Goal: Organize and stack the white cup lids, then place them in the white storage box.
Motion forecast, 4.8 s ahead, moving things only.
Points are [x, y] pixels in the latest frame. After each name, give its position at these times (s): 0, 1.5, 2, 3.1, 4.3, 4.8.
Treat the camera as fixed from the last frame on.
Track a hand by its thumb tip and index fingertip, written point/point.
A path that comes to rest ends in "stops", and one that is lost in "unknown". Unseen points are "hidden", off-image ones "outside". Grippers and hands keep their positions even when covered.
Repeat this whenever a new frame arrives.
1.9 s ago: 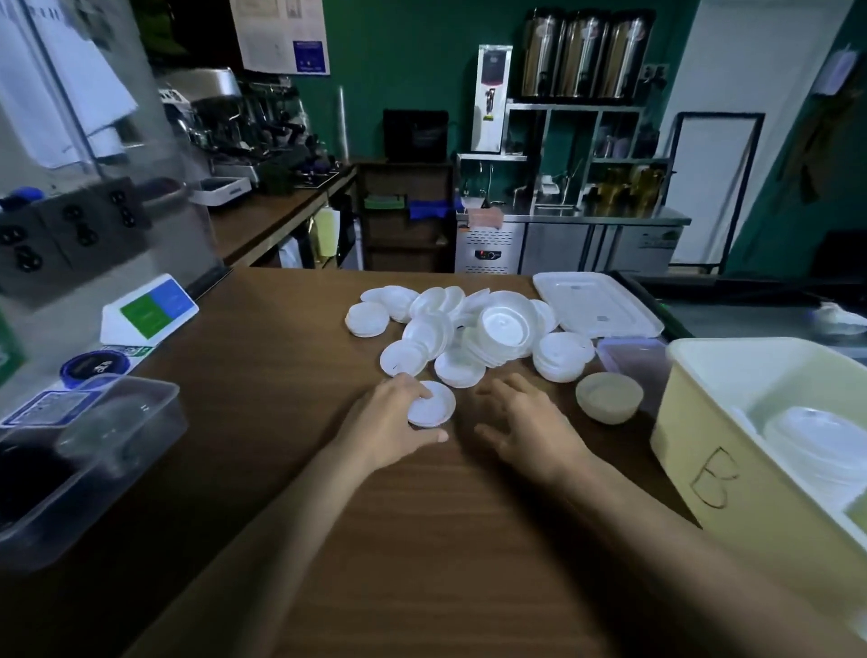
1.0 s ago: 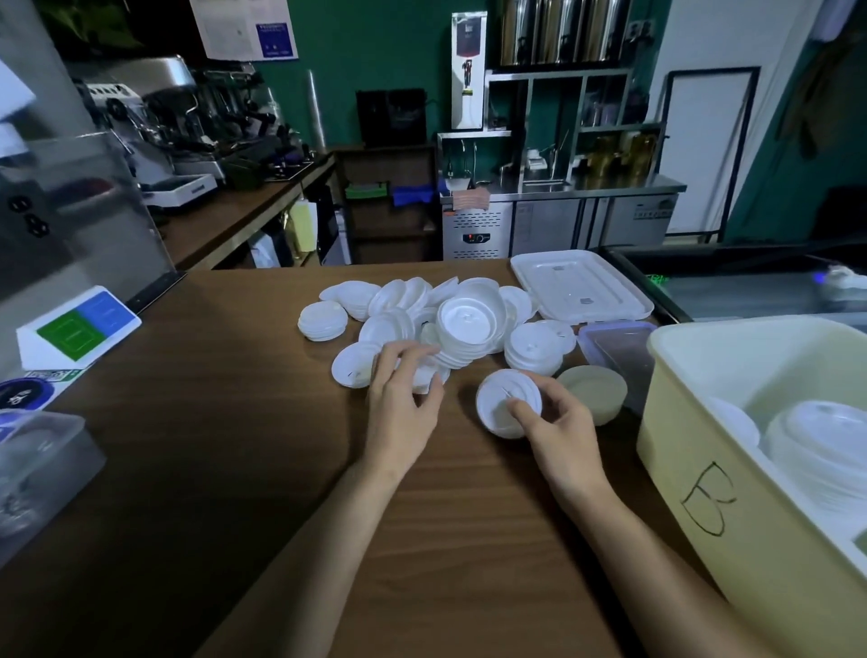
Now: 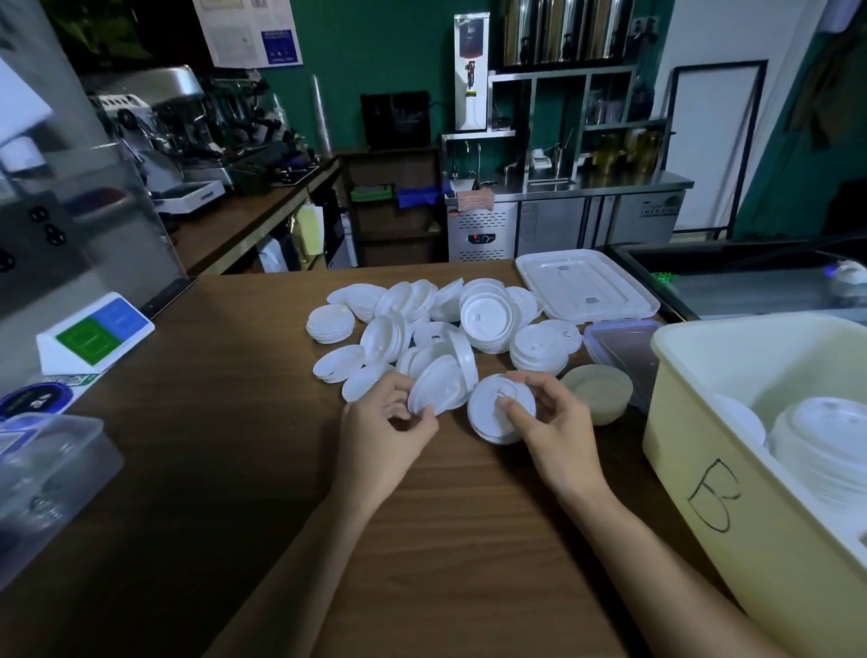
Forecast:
stack of white cup lids: [501, 408] [492, 425] [508, 420] [502, 434] [504, 449] [549, 451]
white cup lid: [436, 387] [492, 423] hidden hidden hidden hidden
white cup lid: hidden [441, 366] [448, 377] [470, 437] [503, 447] hidden
left hand: [428, 410]/[422, 402] [471, 420]/[461, 402] [423, 399]/[444, 384] [447, 403]/[449, 393] [498, 443]/[485, 403] [486, 430]/[504, 403]
right hand: [503, 401]/[505, 383] [501, 428]/[506, 394] [511, 420]/[520, 393] [492, 415]/[493, 395] [513, 447]/[509, 405] [549, 440]/[552, 415]

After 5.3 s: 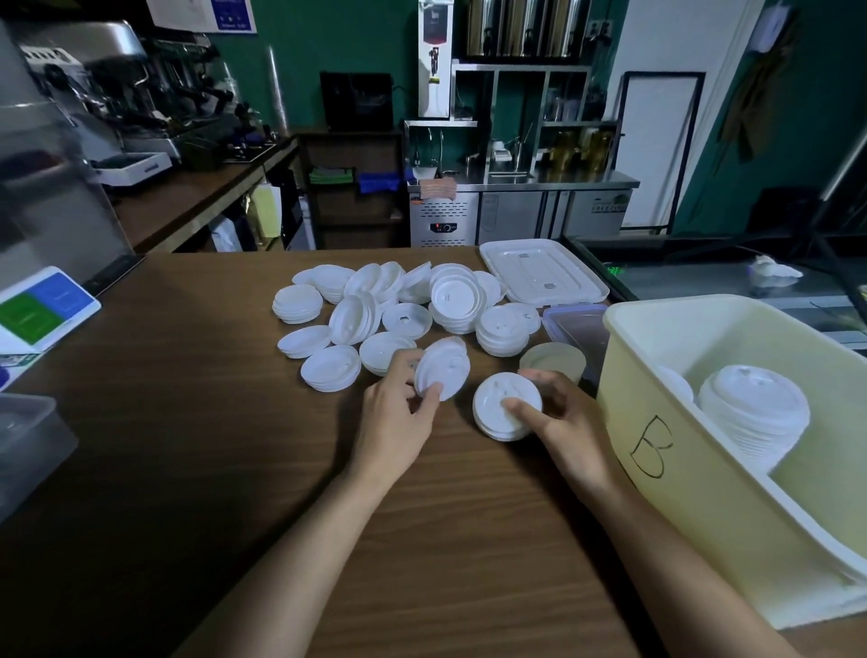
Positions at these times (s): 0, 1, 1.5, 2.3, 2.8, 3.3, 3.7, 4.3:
stack of white cup lids: [507, 406] [498, 401] [499, 398] [485, 406] [491, 400] [491, 402] [487, 388] [433, 391]
white cup lid: [443, 370] [498, 397] hidden hidden hidden hidden hidden hidden
white cup lid: [449, 354] [449, 370] [431, 364] [485, 402] hidden hidden hidden hidden
white cup lid: hidden hidden [434, 392] [434, 392] [424, 381] [425, 382] [413, 386] [431, 386]
left hand: [438, 385]/[428, 361] [436, 398]/[453, 384] [434, 384]/[431, 366] [458, 387]/[459, 373] [469, 416]/[458, 375] [414, 401]/[415, 402] [388, 390]/[400, 370] [404, 385]/[405, 376]
right hand: [508, 402]/[515, 376] [507, 387]/[505, 370] [494, 396]/[506, 360] [488, 393]/[484, 367] [495, 390]/[500, 354] [493, 406]/[494, 365] [487, 389]/[492, 353] [440, 378]/[440, 350]

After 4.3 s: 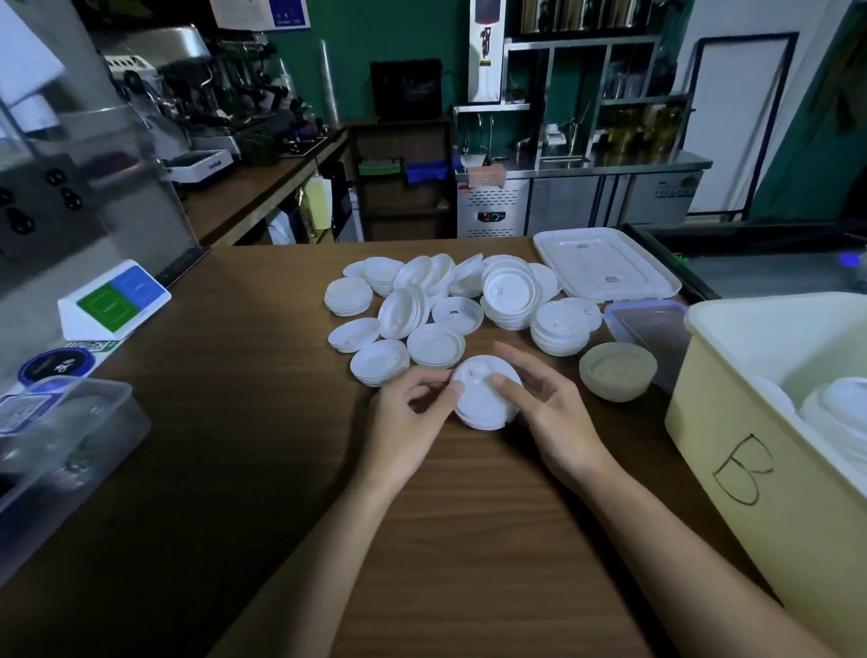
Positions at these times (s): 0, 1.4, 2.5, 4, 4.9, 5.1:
stack of white cup lids: [486, 392] [513, 381] [505, 382] [510, 374] [517, 373] [500, 376]
white cup lid: [435, 345] [449, 360] [502, 379] hidden hidden hidden
white cup lid: hidden [462, 370] [462, 370] [451, 373] [489, 363] [502, 372]
left hand: [456, 384]/[458, 375] [457, 379]/[443, 377] [494, 383]/[483, 365] [434, 391]/[435, 384] [471, 371]/[460, 351] [489, 382]/[465, 376]
right hand: [495, 379]/[494, 348] [518, 374]/[524, 353] [511, 366]/[510, 341] [511, 371]/[522, 339] [528, 357]/[523, 334] [513, 358]/[511, 340]

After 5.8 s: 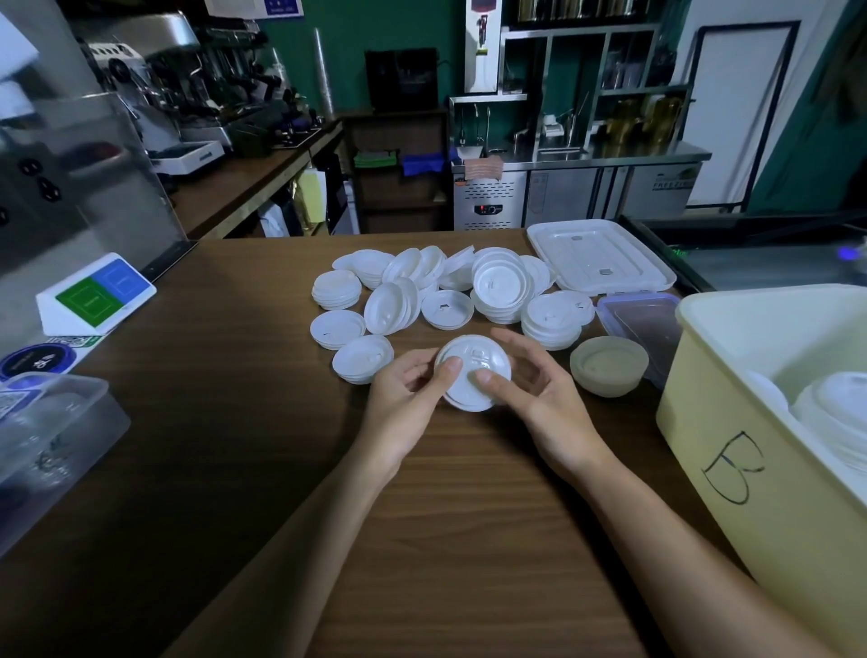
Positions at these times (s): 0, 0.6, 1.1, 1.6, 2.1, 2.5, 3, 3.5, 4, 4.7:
stack of white cup lids: [473, 373] [497, 367] [504, 367] [484, 376] [482, 379] [483, 381] [481, 376] [504, 369] [509, 368] [483, 381]
white cup lid: [363, 358] [397, 360] [437, 355] [484, 374] [481, 377] hidden hidden hidden hidden hidden
white cup lid: hidden hidden [428, 380] [428, 380] [428, 380] [428, 380] [428, 380] [429, 367] [454, 370] [481, 378]
left hand: [457, 362]/[456, 355] [396, 382]/[397, 377] [431, 362]/[425, 350] [460, 372]/[458, 345] [462, 373]/[457, 352] [468, 377]/[457, 354] [460, 369]/[447, 341] [427, 388]/[427, 383] [430, 366]/[444, 337] [461, 366]/[465, 348]
right hand: [481, 377]/[490, 337] [497, 368]/[509, 334] [504, 367]/[513, 330] [491, 360]/[488, 335] [493, 364]/[486, 341] [498, 364]/[487, 340] [480, 393]/[487, 339] [495, 376]/[510, 329] [511, 364]/[507, 331] [490, 366]/[487, 334]

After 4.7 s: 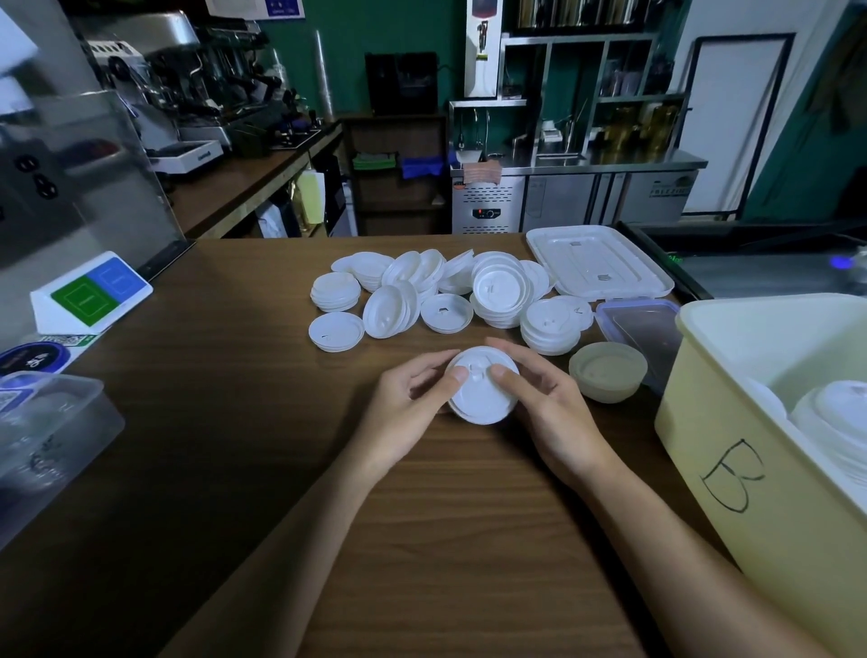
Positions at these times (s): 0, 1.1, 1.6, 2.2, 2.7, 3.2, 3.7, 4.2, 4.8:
stack of white cup lids: [482, 385] [487, 383] [500, 372] [504, 378] [486, 379] [482, 385] [486, 379] [487, 379] [501, 372]
white cup lid: [336, 331] [382, 356] [438, 343] [465, 370] [486, 378] hidden hidden hidden hidden
white cup lid: [383, 311] [383, 311] [383, 311] [383, 311] [383, 311] [383, 311] [383, 311] [406, 335] [427, 357]
left hand: [461, 370]/[465, 353] [379, 368]/[381, 367] [400, 340]/[414, 332] [451, 374]/[449, 344] [468, 368]/[452, 365] [466, 373]/[463, 363] [420, 359]/[403, 332] [394, 371]/[400, 363] [439, 390]/[420, 382]
right hand: [490, 371]/[487, 339] [483, 382]/[493, 346] [500, 369]/[506, 337] [506, 365]/[506, 343] [491, 373]/[496, 346] [487, 376]/[489, 349] [483, 380]/[494, 344] [480, 380]/[495, 343] [495, 372]/[508, 335]

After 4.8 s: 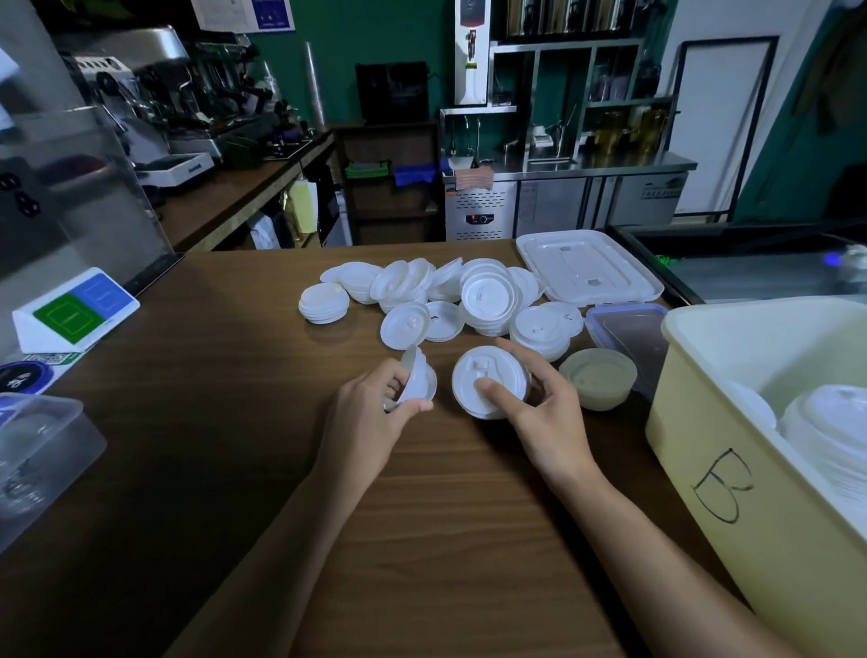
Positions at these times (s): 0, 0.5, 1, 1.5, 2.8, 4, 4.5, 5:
stack of white cup lids: [489, 383] [488, 388] [456, 405] [470, 388] [481, 384] [478, 389] stops
white cup lid: [409, 372] [442, 386] [453, 404] [468, 387] hidden hidden hidden hidden
white cup lid: [424, 384] [424, 384] [424, 384] [424, 384] [408, 395] [456, 393] [460, 397] hidden
left hand: [427, 402]/[407, 394] [428, 365]/[436, 331] [446, 377]/[437, 363] [452, 382]/[447, 355] [460, 422]/[437, 351] [467, 386]/[455, 362] [454, 383]/[445, 353] [462, 384]/[457, 360]
right hand: [483, 383]/[495, 345] [489, 372]/[482, 343] [464, 391]/[455, 370] [483, 372]/[474, 347] [498, 355]/[489, 350] [499, 358]/[480, 351] [474, 376]/[476, 357] [484, 372]/[479, 356]

